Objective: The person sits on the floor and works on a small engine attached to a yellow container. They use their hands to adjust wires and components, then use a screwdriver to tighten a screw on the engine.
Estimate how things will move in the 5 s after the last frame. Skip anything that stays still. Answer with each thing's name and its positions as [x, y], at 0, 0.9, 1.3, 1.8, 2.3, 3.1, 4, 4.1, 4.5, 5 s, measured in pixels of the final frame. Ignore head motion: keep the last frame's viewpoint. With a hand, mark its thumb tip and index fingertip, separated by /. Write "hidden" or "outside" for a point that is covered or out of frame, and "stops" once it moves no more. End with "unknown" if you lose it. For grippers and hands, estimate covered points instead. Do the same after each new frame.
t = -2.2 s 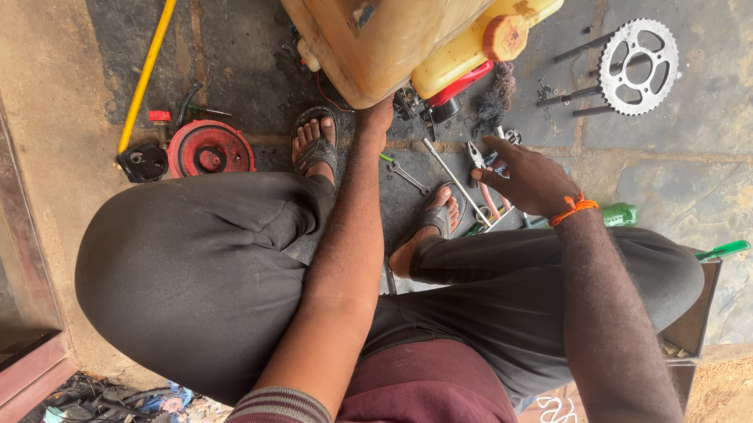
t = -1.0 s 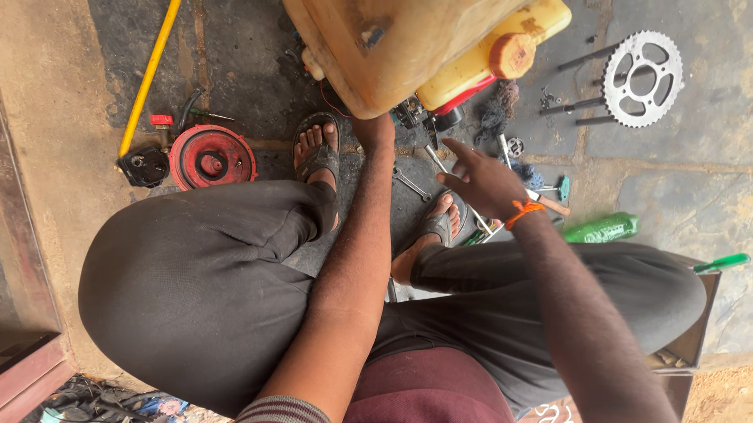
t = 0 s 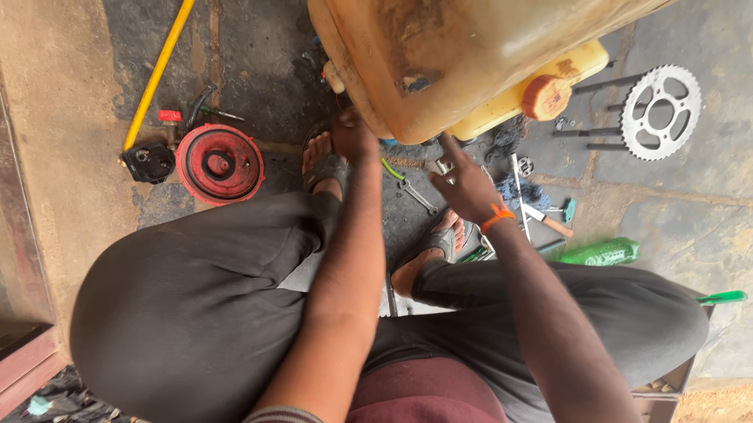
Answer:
small open-ended spanner: [440, 168] [663, 270] [669, 276] [670, 271] [663, 269] hidden [490, 224] [646, 249] [688, 298] [707, 313]
left hand: [350, 111]/[354, 113] [296, 51]/[304, 56] [298, 50]/[307, 63] [301, 59]/[309, 71] [293, 48]/[301, 66] [360, 110]/[364, 119] [300, 80]/[303, 82] [301, 76]/[301, 72] [311, 78]/[306, 68] [310, 77]/[308, 70]
right hand: [427, 175]/[444, 126] [675, 299]/[671, 289] [682, 298]/[677, 290] [684, 302]/[680, 290] [679, 294]/[675, 285] [412, 192]/[424, 175] [474, 233]/[479, 215] [583, 261]/[602, 231] [711, 313]/[693, 310] [707, 306]/[691, 300]

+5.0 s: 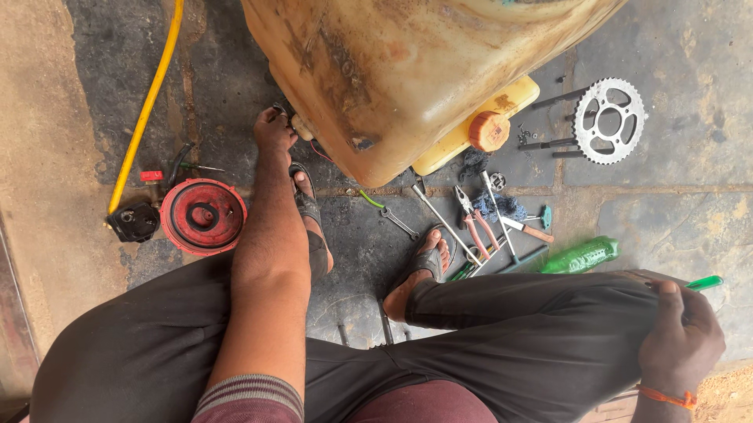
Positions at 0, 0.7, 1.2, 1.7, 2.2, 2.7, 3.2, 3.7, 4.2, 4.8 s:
small steel wrench: [399, 224] [399, 224] [399, 224] [399, 224] [374, 208] [343, 171] hidden hidden hidden hidden
small open-ended spanner: [674, 302] [703, 323] hidden hidden hidden [404, 212] [399, 211] hidden hidden hidden
left hand: [284, 116]/[282, 110] [282, 113]/[287, 123] [345, 171]/[343, 182] [355, 180]/[348, 186] [365, 189]/[353, 204] [322, 153]/[330, 152] [342, 141]/[343, 133] [353, 137]/[351, 129] [339, 130]/[356, 122] [340, 126]/[353, 116]
right hand: [672, 295]/[659, 290] [627, 280]/[643, 282] [402, 226]/[405, 225] [411, 223]/[413, 222] [394, 218]/[397, 213] [397, 217]/[401, 204] [391, 215]/[396, 204] [394, 172]/[392, 146] [392, 159]/[399, 136] [400, 158]/[409, 139]

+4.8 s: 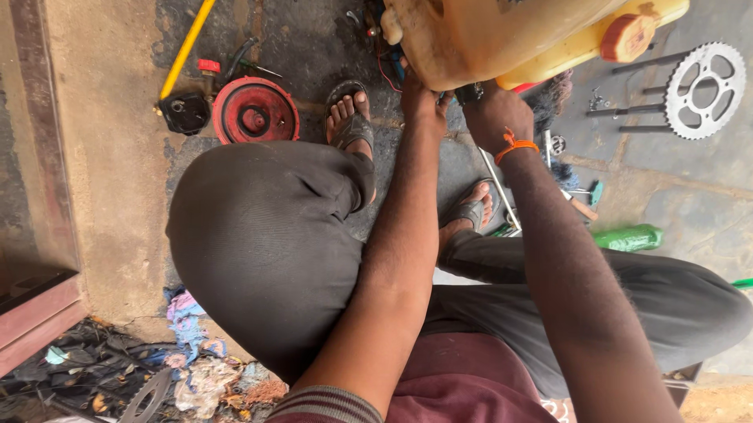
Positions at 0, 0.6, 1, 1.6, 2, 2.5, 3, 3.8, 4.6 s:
small open-ended spanner: hidden hidden hidden hidden hidden [482, 134] [477, 131] hidden [461, 151]
left hand: [408, 63]/[420, 56] [423, 50]/[435, 57] [422, 61]/[428, 67] [427, 70]/[431, 67] [419, 65]/[425, 62] [407, 75]/[399, 64] [404, 77]/[398, 69] [390, 104]/[396, 100] [399, 68]/[386, 52]
right hand: [471, 103]/[485, 85] [464, 93]/[481, 86] [464, 102]/[479, 90] [460, 101]/[463, 96] [471, 125]/[477, 93] [475, 142]/[480, 121] [467, 135]/[471, 112] [445, 129]/[451, 117] [446, 152]/[450, 137]

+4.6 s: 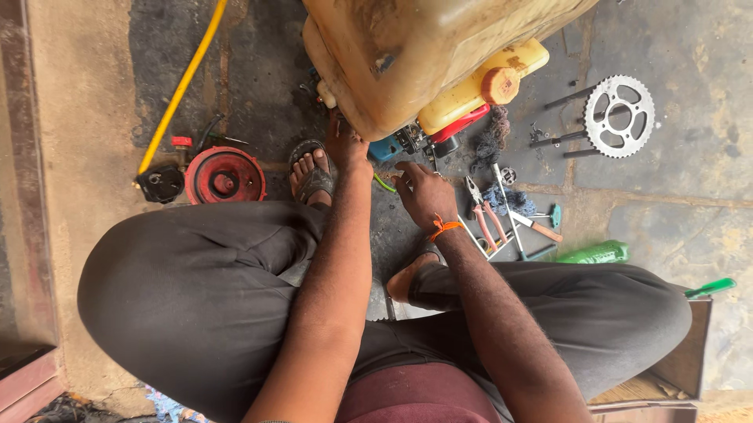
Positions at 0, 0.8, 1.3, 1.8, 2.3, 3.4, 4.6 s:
small open-ended spanner: [402, 179] hidden hidden hidden hidden [398, 221] [398, 221]
left hand: [350, 117]/[339, 105] [370, 111]/[358, 99] [364, 111]/[358, 105] [370, 115]/[369, 115] [369, 114]/[374, 113] [307, 106]/[308, 119] [293, 77]/[300, 87]
right hand: [394, 181]/[397, 168] [422, 143]/[419, 124] [410, 143]/[421, 132] [408, 147]/[423, 139] [402, 152]/[413, 132] [502, 225]/[504, 183] [648, 253]/[645, 252]

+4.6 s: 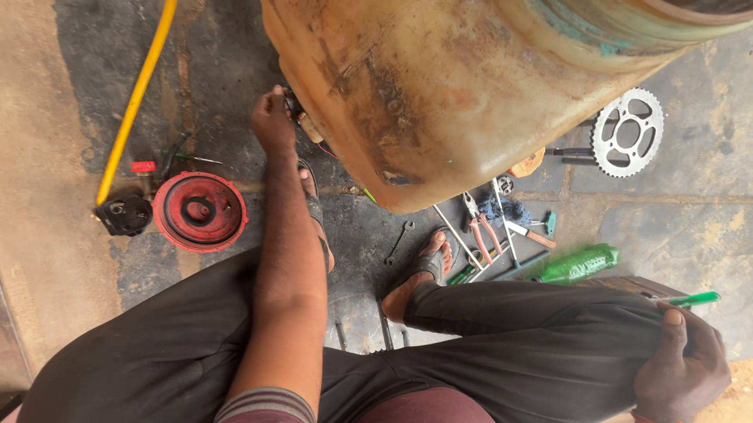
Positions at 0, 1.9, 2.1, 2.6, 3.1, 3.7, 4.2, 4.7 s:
yellow sprayer tank with engine: [453, 85] [444, 89] [444, 96] [462, 134] [511, 186] [491, 158] [462, 127] [455, 125]
small open-ended spanner: [399, 242] [393, 225] [403, 219] [410, 193] [438, 208] hidden hidden hidden
left hand: [277, 87]/[286, 96] [381, 36]/outside [375, 95]/outside [451, 198]/[371, 37] [539, 251]/[464, 162] [387, 287]/[357, 267] [404, 283]/[381, 269] [383, 266]/[363, 260]
right hand: [673, 323]/[666, 312] [392, 240]/[385, 220] [403, 227]/[402, 223] [408, 202]/[410, 194] [429, 210]/[433, 198] outside/[685, 415] [468, 376]/[469, 350] [442, 301]/[453, 298]

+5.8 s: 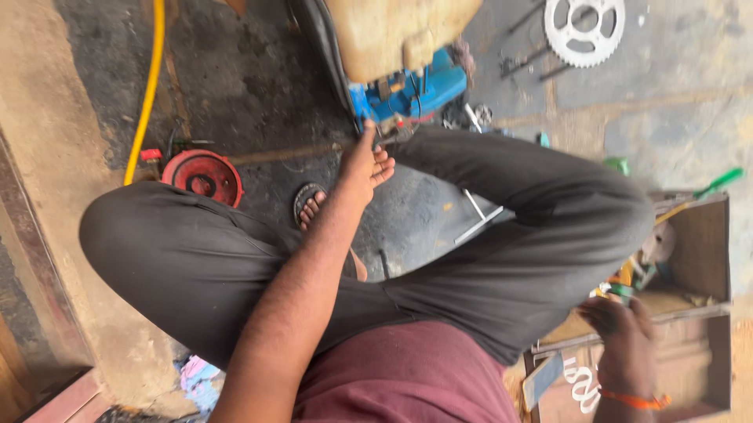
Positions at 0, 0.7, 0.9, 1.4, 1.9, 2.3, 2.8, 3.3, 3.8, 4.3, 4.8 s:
screwdriver with yellow shaft and dark green handle: hidden [444, 184] [436, 179] [435, 175] [433, 175] [432, 174] [423, 172] stops
left hand: [367, 123]/[380, 149] [390, 142]/[367, 127] [399, 143]/[383, 117] [402, 136]/[387, 116] [400, 136]/[387, 117] [392, 133]/[388, 122] [390, 124]/[387, 117] [382, 132]/[381, 139] [382, 129]/[378, 134] stops
right hand: [617, 299]/[612, 291] [450, 210]/[457, 197] [442, 204]/[448, 187] [439, 200]/[446, 185] [438, 199]/[444, 183] [433, 195]/[440, 182] [426, 195]/[434, 177] [424, 197]/[433, 182] stops

